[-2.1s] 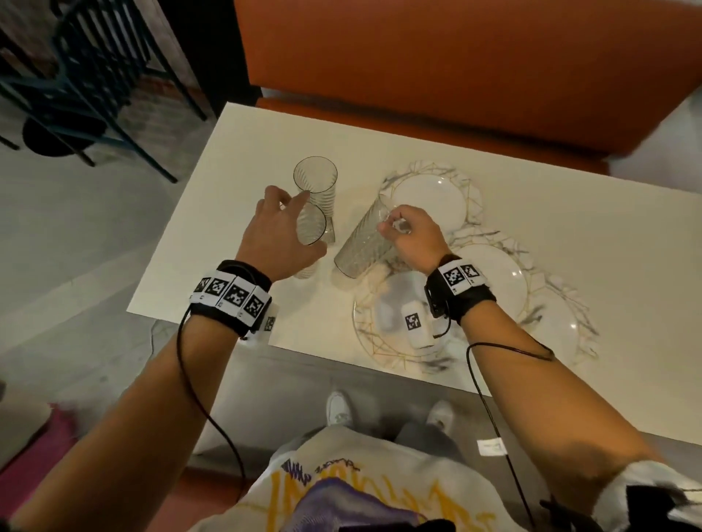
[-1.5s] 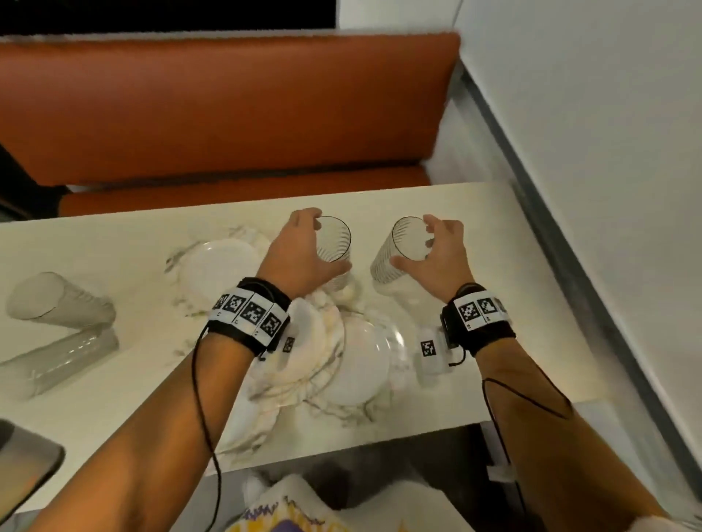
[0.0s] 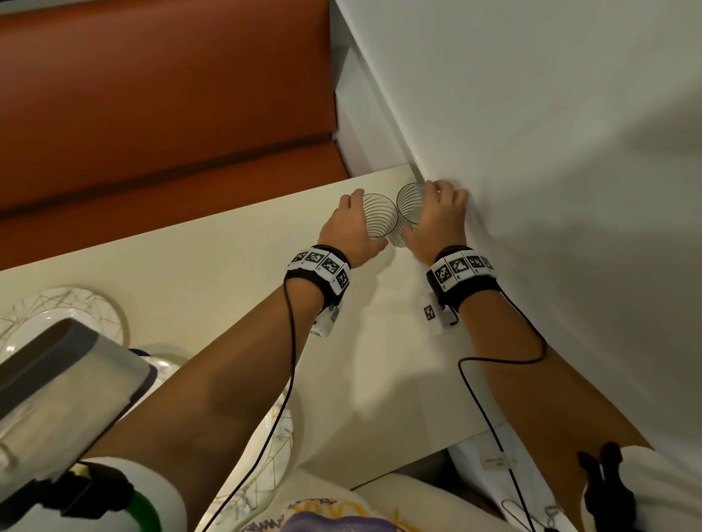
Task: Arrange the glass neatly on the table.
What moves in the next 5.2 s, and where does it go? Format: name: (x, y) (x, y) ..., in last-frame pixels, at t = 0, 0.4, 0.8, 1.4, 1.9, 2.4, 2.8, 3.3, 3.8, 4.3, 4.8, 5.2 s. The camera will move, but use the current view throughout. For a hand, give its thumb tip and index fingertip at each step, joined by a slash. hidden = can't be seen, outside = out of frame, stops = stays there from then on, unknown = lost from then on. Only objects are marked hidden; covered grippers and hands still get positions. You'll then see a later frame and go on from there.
ribbed clear glass: outside outside outside outside outside outside outside (275, 281) (374, 262) (378, 254) (388, 250) (402, 251)
ribbed clear glass: outside outside outside outside outside outside outside (319, 273) (411, 265) (421, 254) (431, 247) (440, 249)
left hand: (387, 242)/(359, 192) (357, 260)/(325, 200) (135, 328)/(140, 316) outside outside outside outside (281, 314)/(243, 261) (393, 298)/(356, 252) (398, 282)/(359, 253) (408, 294)/(365, 253) (273, 324)/(278, 318)
right hand: (405, 226)/(429, 190) (394, 221)/(397, 190) (173, 303)/(164, 296) outside outside outside outside (300, 309)/(324, 252) (404, 292)/(430, 246) (418, 275)/(452, 243) (439, 270)/(456, 236) (314, 295)/(304, 289)

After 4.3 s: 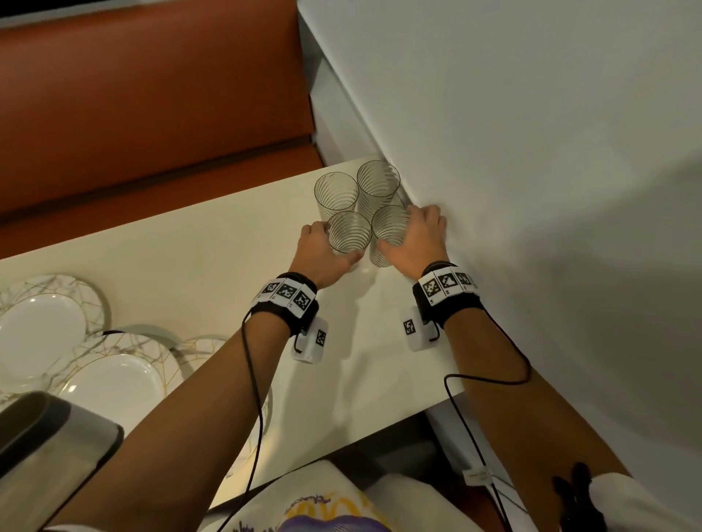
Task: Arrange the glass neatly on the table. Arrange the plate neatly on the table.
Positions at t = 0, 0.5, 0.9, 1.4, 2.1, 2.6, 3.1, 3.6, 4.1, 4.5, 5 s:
ribbed clear glass: (349, 235) (358, 230) (371, 238) stops
white marbled plate with gold lines: (114, 388) (114, 388) (114, 388) (114, 388) (79, 383) (36, 364) (15, 364) (114, 351) (63, 351) outside outside
white marbled plate with gold lines: (208, 362) (208, 362) (208, 362) (208, 362) (208, 362) (206, 407) (195, 387) (80, 371) (16, 376) outside outside
left hand: (360, 250)/(326, 228) (369, 259)/(330, 227) (242, 290)/(247, 285) (22, 434)/(10, 416) outside outside outside outside outside outside outside
right hand: (378, 243)/(410, 214) (395, 235)/(411, 205) (277, 257)/(267, 252) (170, 381)/(176, 354) (147, 355)/(145, 351) (247, 374)/(257, 365) (220, 327)/(224, 323) (174, 331)/(173, 336) (119, 337)/(128, 318) (18, 343)/(28, 338) (82, 327)/(104, 318)

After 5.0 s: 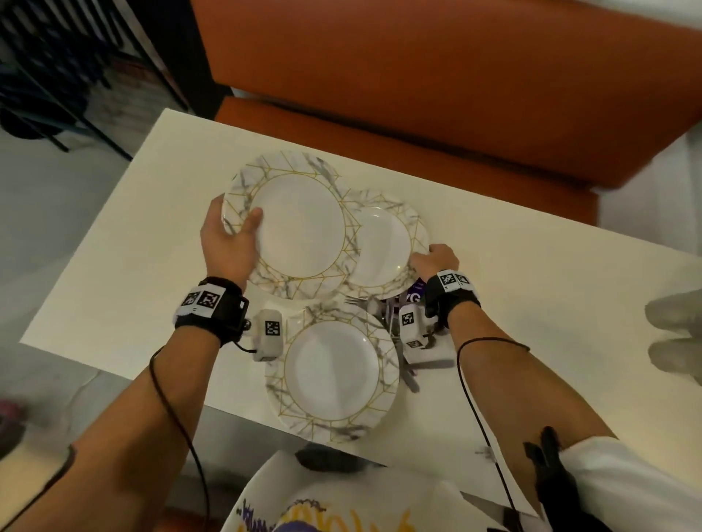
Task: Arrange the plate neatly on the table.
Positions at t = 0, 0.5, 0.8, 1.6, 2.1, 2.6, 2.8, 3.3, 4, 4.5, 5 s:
white marbled plate with gold lines: (294, 225) (292, 198) (317, 217) (300, 262) (200, 300) (168, 312) (194, 316) (284, 324) (469, 368) (673, 456) outside
white marbled plate with gold lines: (295, 225) (292, 198) (318, 217) (299, 262) (205, 295) (175, 305) (199, 311) (283, 326) (471, 371) (678, 459) outside
white marbled plate with gold lines: (376, 243) (428, 221) (406, 221) (303, 258) (212, 288) (184, 297) (208, 302) (288, 319) (468, 368) (678, 459) outside
white marbled plate with gold lines: (331, 370) (331, 370) (331, 370) (331, 370) (332, 374) (333, 357) (342, 338) (296, 314) (466, 360) (659, 448) (692, 456)
left hand: (257, 209)/(242, 197) (256, 180)/(245, 168) (283, 186)/(285, 183) (255, 252)/(248, 243) (152, 289)/(138, 280) (129, 290)/(116, 278) (159, 291)/(149, 275) (218, 295)/(225, 283) (417, 308)/(395, 294) (600, 387)/(571, 368) (627, 403)/(597, 376)
right hand: (411, 259)/(420, 260) (490, 199)/(483, 195) (467, 187)/(453, 188) (377, 245)/(369, 241) (340, 325)/(343, 302) (347, 297)/(347, 288) (367, 269)/(365, 268) (373, 284)/(372, 282) (523, 363)/(529, 341) (684, 463)/outside (697, 463)/outside

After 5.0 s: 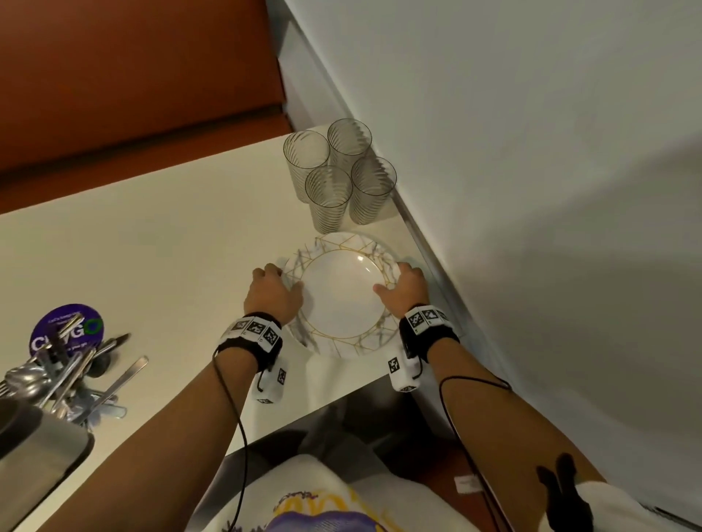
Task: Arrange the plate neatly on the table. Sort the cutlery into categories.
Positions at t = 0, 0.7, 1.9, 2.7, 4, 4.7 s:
white marbled plate with gold lines: (341, 294) (360, 288) (331, 302) stops
white marbled plate with gold lines: (341, 294) (360, 288) (331, 302) stops
white marbled plate with gold lines: (341, 294) (360, 288) (331, 302) stops
white marbled plate with gold lines: (342, 293) (361, 287) (334, 300) stops
silver table knife: (113, 387) (113, 387) (113, 387) (109, 401) outside outside
left hand: (300, 284)/(278, 277) (315, 284)/(299, 268) outside outside outside outside
right hand: (376, 287)/(394, 272) (402, 284)/(414, 267) (87, 369)/(76, 369) (100, 406)/(92, 407) (46, 383)/(46, 388) (98, 398)/(106, 396)

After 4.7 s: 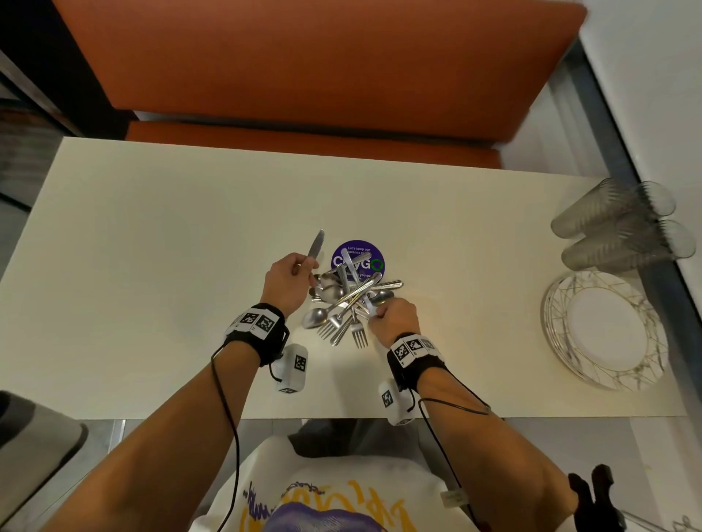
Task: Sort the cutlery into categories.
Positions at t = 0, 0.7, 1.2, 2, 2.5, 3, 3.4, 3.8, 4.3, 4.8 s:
silver table knife: (309, 258) (334, 231) (350, 234) (336, 247) (325, 234) (321, 231) (289, 250) (283, 254) (280, 254) (287, 249)
silver table knife: (367, 307) (444, 241) (368, 241) (337, 242) (325, 229) (320, 229) (287, 249) (279, 254) (275, 254) (283, 249)
left hand: (309, 261)/(317, 268) (332, 240)/(343, 243) (346, 240)/(361, 250) (335, 232)/(358, 242) (314, 239)/(321, 257) (312, 240)/(309, 256) (280, 257)/(281, 277) (272, 261)/(274, 283) (269, 261)/(270, 283) (276, 260)/(287, 273)
right hand: (375, 321)/(378, 323) (449, 204)/(445, 211) (377, 210)/(366, 223) (347, 205)/(356, 209) (344, 181)/(344, 180) (350, 190)/(348, 197) (324, 298)/(316, 297) (330, 298)/(337, 293) (334, 303)/(338, 293) (327, 257)/(331, 258)

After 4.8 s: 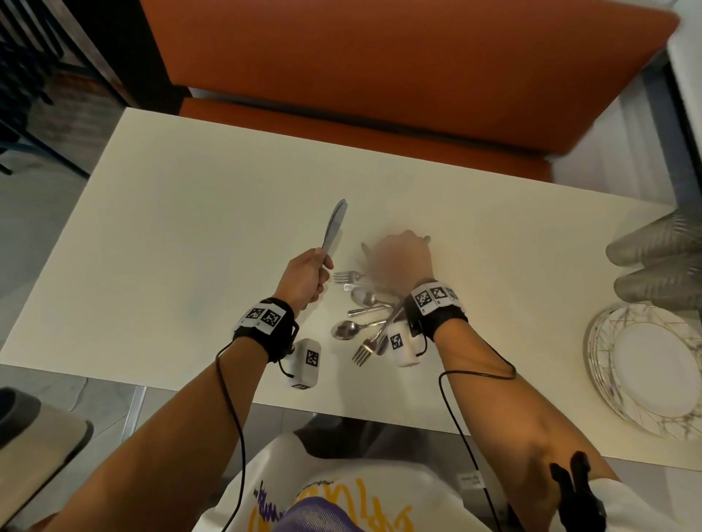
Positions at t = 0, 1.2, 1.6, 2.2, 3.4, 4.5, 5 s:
silver table knife: (328, 242) (381, 257) (384, 252) (389, 252) (395, 230) (414, 252) (416, 252)
silver table knife: (328, 242) (381, 257) (384, 252) (389, 252) (395, 230) (414, 252) (416, 252)
silver table knife: hidden (383, 253) (388, 247) (389, 252) (395, 230) (414, 252) (416, 252)
silver table knife: hidden hidden hidden (415, 292) (464, 248) (422, 249) (424, 250)
left hand: (319, 252)/(329, 267) (377, 252)/(388, 271) (378, 254)/(382, 273) (377, 260)/(381, 278) (384, 250)/(396, 258) (407, 250)/(420, 269) (408, 255)/(412, 275)
right hand: (369, 256)/(373, 257) (405, 212)/(412, 200) (414, 214)/(414, 201) (426, 299)/(430, 291) (504, 205)/(502, 201) (447, 213)/(448, 205) (450, 214)/(448, 208)

